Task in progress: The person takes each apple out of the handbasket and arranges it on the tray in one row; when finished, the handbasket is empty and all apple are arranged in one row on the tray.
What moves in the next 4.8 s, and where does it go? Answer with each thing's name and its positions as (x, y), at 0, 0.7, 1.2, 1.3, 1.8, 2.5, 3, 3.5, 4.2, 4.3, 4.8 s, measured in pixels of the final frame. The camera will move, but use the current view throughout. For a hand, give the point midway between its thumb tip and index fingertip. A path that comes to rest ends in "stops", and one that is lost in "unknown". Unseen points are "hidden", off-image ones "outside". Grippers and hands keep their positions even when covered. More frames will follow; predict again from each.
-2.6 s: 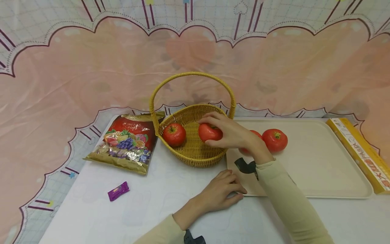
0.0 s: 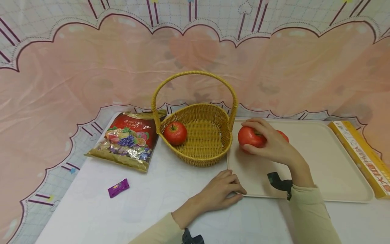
red apple: (252, 137) (269, 136) (280, 134) (282, 133) (290, 133) (298, 135) (302, 135) (301, 140) stops
right hand: (239, 137) (256, 134) (267, 130) (269, 130) (278, 128) (286, 130) (292, 130) (290, 134) (290, 133) (291, 133) (293, 131)

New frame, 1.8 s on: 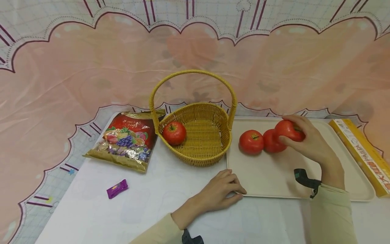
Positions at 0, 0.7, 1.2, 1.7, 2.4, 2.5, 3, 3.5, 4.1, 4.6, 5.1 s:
red apple: (289, 132) (298, 134) (303, 134) (302, 139) stops
right hand: (278, 127) (286, 128) (292, 129) (290, 133) (290, 132) (291, 132) (293, 130) (295, 128) (288, 126) (268, 129) (252, 131)

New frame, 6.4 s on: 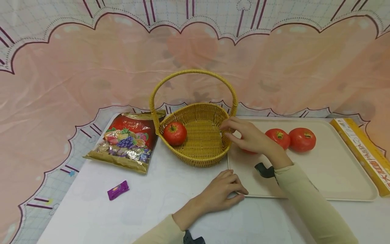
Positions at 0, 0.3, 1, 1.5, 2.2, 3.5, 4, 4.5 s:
right hand: (218, 134) (212, 132) (203, 125) (193, 125) (181, 131) (168, 135) (164, 137) (168, 138)

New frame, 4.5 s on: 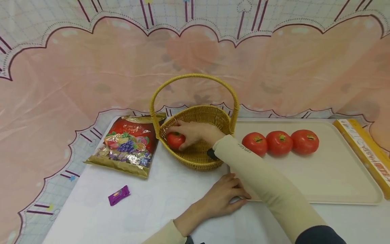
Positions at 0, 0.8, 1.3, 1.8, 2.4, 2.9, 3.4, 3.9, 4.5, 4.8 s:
red apple: (176, 139) (179, 138) (185, 139) (191, 140) (201, 139) (209, 140) (215, 142) (226, 142) (237, 140) (240, 139)
right hand: (168, 142) (171, 140) (175, 142) (182, 141) (191, 139) (197, 140) (205, 142) (215, 142) (226, 141) (231, 140)

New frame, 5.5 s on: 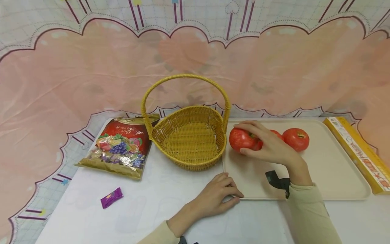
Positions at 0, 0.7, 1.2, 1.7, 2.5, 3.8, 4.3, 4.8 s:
red apple: (243, 138) (252, 138) (258, 137) (266, 136) (281, 132) (298, 130) (306, 129) (313, 127)
right hand: (234, 140) (243, 139) (249, 137) (256, 134) (271, 129) (290, 126) (297, 123) (304, 121)

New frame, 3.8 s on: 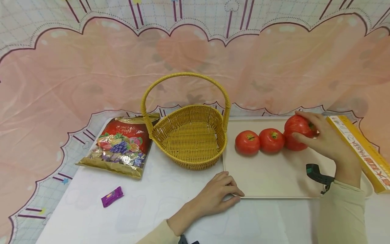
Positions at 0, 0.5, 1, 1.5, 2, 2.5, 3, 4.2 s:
red apple: (299, 128) (307, 127) (314, 125) (319, 125) (323, 127) (325, 131) (324, 134) (319, 136)
right hand: (291, 124) (298, 121) (305, 119) (312, 117) (316, 117) (317, 124) (313, 129) (306, 133)

